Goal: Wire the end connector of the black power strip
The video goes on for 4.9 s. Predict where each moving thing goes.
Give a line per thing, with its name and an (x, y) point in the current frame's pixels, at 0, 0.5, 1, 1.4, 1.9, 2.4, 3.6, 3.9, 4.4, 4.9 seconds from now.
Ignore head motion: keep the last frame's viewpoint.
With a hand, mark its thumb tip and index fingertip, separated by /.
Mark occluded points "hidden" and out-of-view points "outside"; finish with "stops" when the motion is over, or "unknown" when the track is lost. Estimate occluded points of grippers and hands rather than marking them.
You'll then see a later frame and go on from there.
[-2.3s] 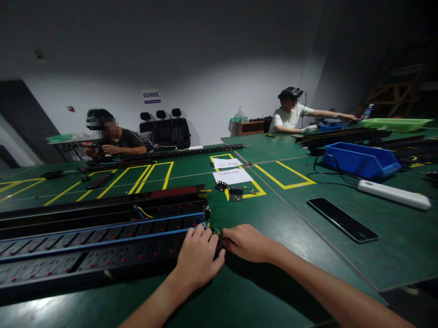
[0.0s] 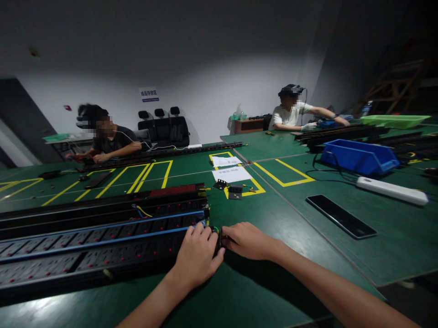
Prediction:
right hand: (227, 241)/(226, 241) (227, 242)/(227, 241) (227, 242)/(227, 241) (227, 242)/(227, 241) (227, 241)/(226, 241) (227, 241)/(227, 241) (225, 239)/(227, 241) (225, 239)/(227, 243) (225, 239)/(228, 244) (238, 207)/(238, 206)

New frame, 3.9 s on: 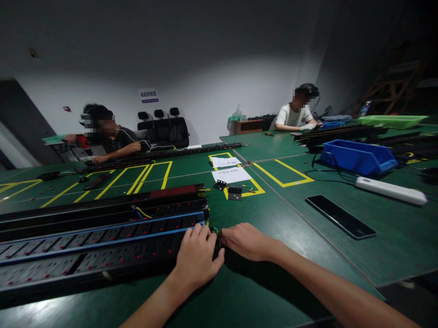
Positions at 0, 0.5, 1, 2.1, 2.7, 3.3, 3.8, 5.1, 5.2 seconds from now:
short yellow-green wire: hidden hidden hidden (251, 191) (250, 193) (249, 190) (216, 232) (193, 218) (193, 219)
left hand: (221, 249)/(216, 241) (221, 250)/(216, 242) (222, 250)/(216, 242) (223, 252)/(215, 245) (220, 247)/(216, 244) (219, 247)/(214, 246) (217, 241)/(215, 233) (187, 208)/(189, 210) (187, 207)/(189, 210)
right hand: (224, 240)/(227, 244) (224, 240)/(227, 245) (238, 208)/(238, 207) (257, 198)/(251, 189) (253, 199)/(249, 194) (249, 193)/(247, 191) (219, 229)/(219, 224) (231, 211)/(235, 215) (231, 211)/(236, 216)

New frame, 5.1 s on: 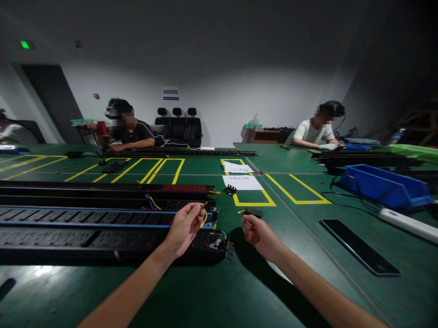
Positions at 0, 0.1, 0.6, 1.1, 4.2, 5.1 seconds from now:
short yellow-green wire: (205, 216) (205, 217) (210, 203) (218, 208) stops
left hand: (202, 205)/(202, 207) (202, 204)/(202, 208) (211, 202)/(210, 202) (219, 207)/(218, 208) (217, 208)/(213, 206) (219, 209)/(214, 206)
right hand: (243, 216)/(246, 222) (242, 217)/(246, 222) (241, 218)/(245, 223) (241, 217)/(244, 222) (250, 236)/(242, 231) (241, 205)/(238, 216)

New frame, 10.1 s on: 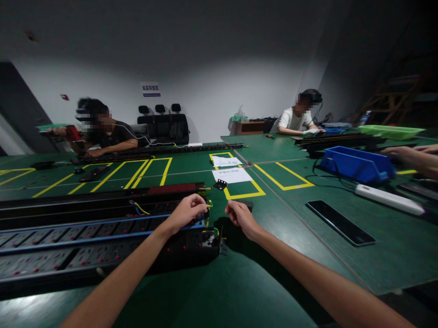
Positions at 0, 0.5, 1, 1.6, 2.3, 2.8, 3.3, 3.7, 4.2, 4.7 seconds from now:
left hand: (208, 206)/(206, 206) (209, 207)/(203, 208) (207, 213)/(202, 212) (205, 214)/(203, 216) (205, 215)/(204, 218) (205, 215)/(204, 219) (204, 217)/(206, 219) stops

